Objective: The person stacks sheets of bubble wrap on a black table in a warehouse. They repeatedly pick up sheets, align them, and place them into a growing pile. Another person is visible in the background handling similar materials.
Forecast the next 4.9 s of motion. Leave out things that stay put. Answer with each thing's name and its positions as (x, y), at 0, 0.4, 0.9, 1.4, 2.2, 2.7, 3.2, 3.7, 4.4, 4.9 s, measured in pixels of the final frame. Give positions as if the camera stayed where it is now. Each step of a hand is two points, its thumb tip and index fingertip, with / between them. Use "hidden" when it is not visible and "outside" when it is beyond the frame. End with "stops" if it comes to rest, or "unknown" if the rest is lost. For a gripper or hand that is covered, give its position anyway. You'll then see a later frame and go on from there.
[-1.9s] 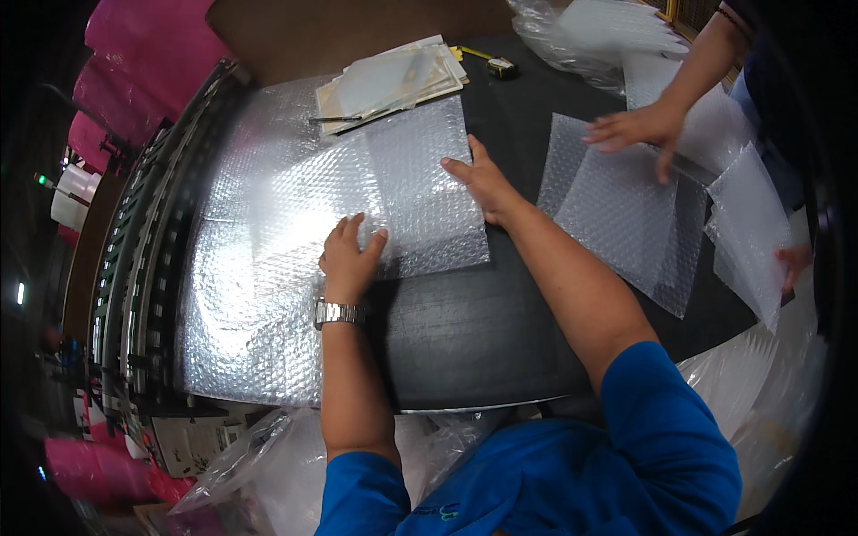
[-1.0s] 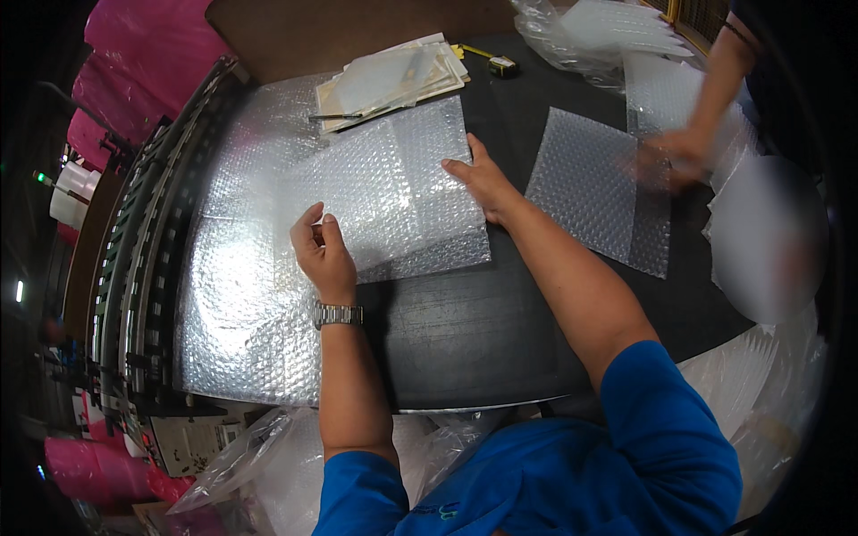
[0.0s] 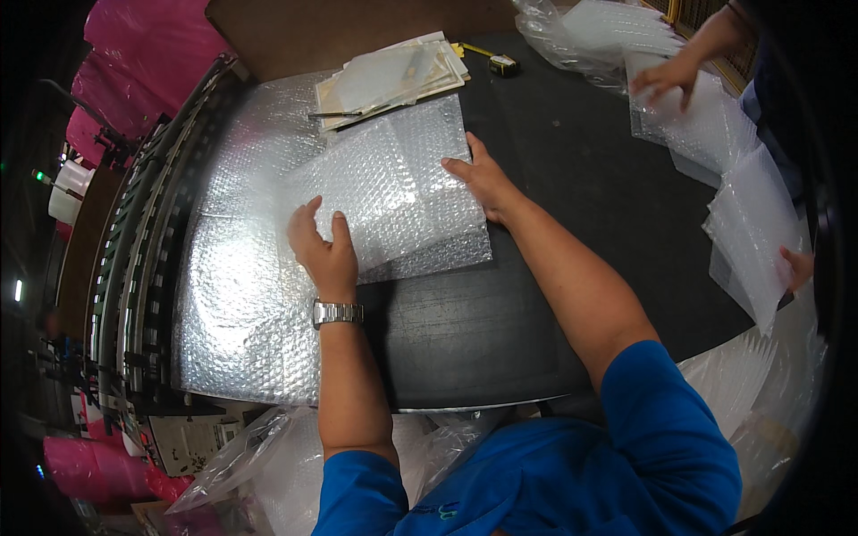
left hand: (340, 213)/(318, 196) (392, 230)/(372, 204) (353, 214)/(337, 196) (376, 226)/(352, 205) (430, 246)/(418, 207) (432, 241)/(422, 209) (379, 217)/(374, 198) (336, 214)/(312, 196) (423, 245)/(406, 207) (359, 213)/(347, 196)

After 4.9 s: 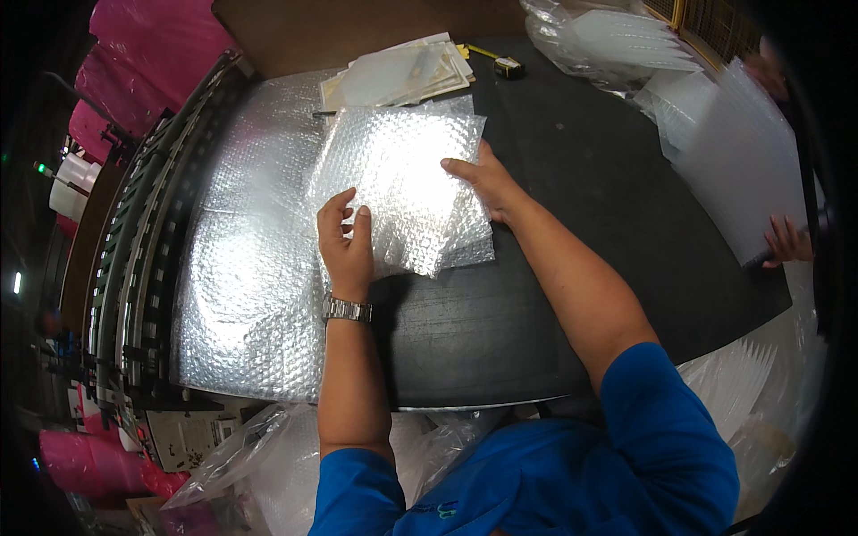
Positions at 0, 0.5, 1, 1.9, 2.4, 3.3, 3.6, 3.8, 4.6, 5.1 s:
stack of bubble wrap sheets: (402, 188) (401, 188) (401, 190) (402, 189) (402, 189) (402, 193) (413, 191) (446, 205) (489, 222) (505, 218)
bubble wrap sheet: hidden hidden (261, 225) (261, 225) (261, 225) (260, 234) (270, 238) (279, 250) hidden hidden
left hand: (363, 211)/(352, 193) (333, 212)/(317, 196) (338, 212)/(322, 196) (367, 211)/(352, 193) (356, 209)/(341, 193) (325, 237)/(293, 218) (340, 244)/(321, 226) (346, 276)/(334, 257) (425, 252)/(297, 234) (413, 330)/(338, 239)
right hand: (443, 163)/(456, 139) (443, 163)/(454, 141) (443, 165)/(455, 141) (442, 163)/(451, 142) (442, 164)/(452, 142) (446, 171)/(457, 142) (458, 176)/(470, 142) (502, 184)/(509, 147) (586, 240)/(596, 132) (598, 269)/(603, 185)

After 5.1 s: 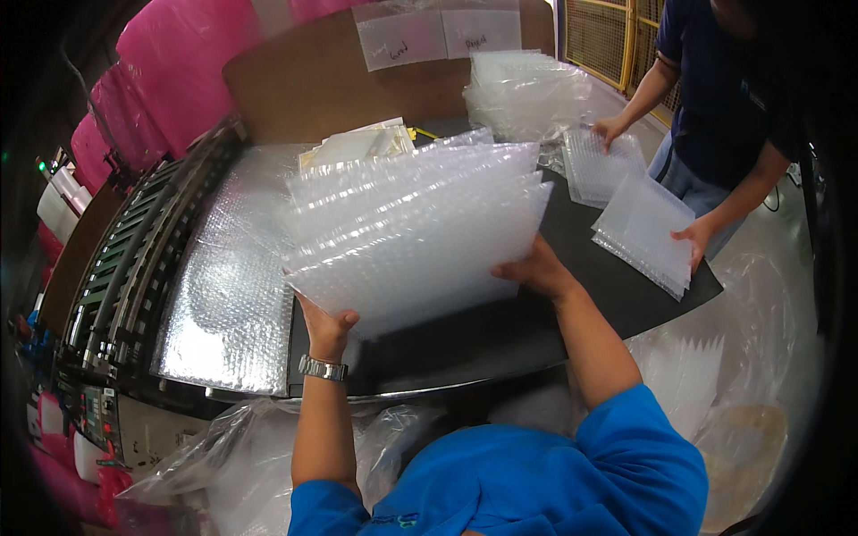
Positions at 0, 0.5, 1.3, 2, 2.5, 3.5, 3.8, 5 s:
stack of bubble wrap sheets: (418, 241) (422, 242) (404, 271) (164, 255) (149, 269) (143, 276) (172, 264) (338, 272)
left hand: (353, 314)/(305, 262) (376, 308)/(320, 274) (381, 333)/(349, 302) (194, 331)/(150, 339) (180, 344)/(138, 357) (173, 338)/(136, 357) (156, 325)/(172, 302) (291, 343)/(314, 318)
right hand: (494, 274)/(496, 216) (495, 280)/(498, 224) (463, 275)/(457, 214) (423, 299)/(415, 274) (426, 298)/(419, 277) (427, 298)/(420, 279) (427, 298)/(420, 278) (448, 311)/(423, 262)

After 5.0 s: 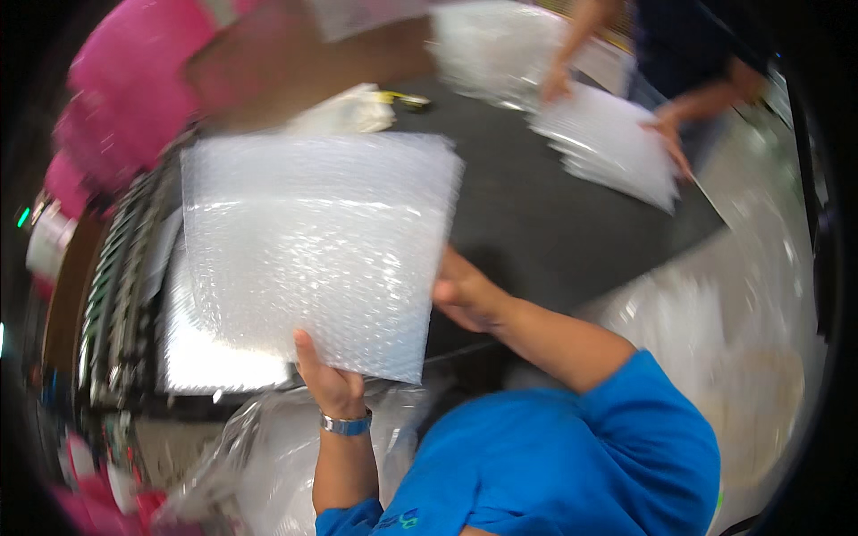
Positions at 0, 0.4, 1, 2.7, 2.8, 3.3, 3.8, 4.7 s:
stack of bubble wrap sheets: (319, 252) (466, 234) (676, 350) hidden hidden hidden hidden hidden
left hand: (283, 335)/(305, 304) (429, 326)/(430, 299) (378, 274)/(363, 245) (272, 234)/(258, 227) (269, 235)/(258, 227) (265, 236)/(258, 228) (313, 245)/(292, 240) (294, 230)/(282, 220)
right hand: (440, 277)/(409, 226) (562, 272)/(552, 221) (709, 387)/(705, 389) (378, 186)/(393, 167) (380, 185)/(395, 166) (378, 186)/(394, 168) (374, 183)/(393, 166) (368, 180)/(391, 166)

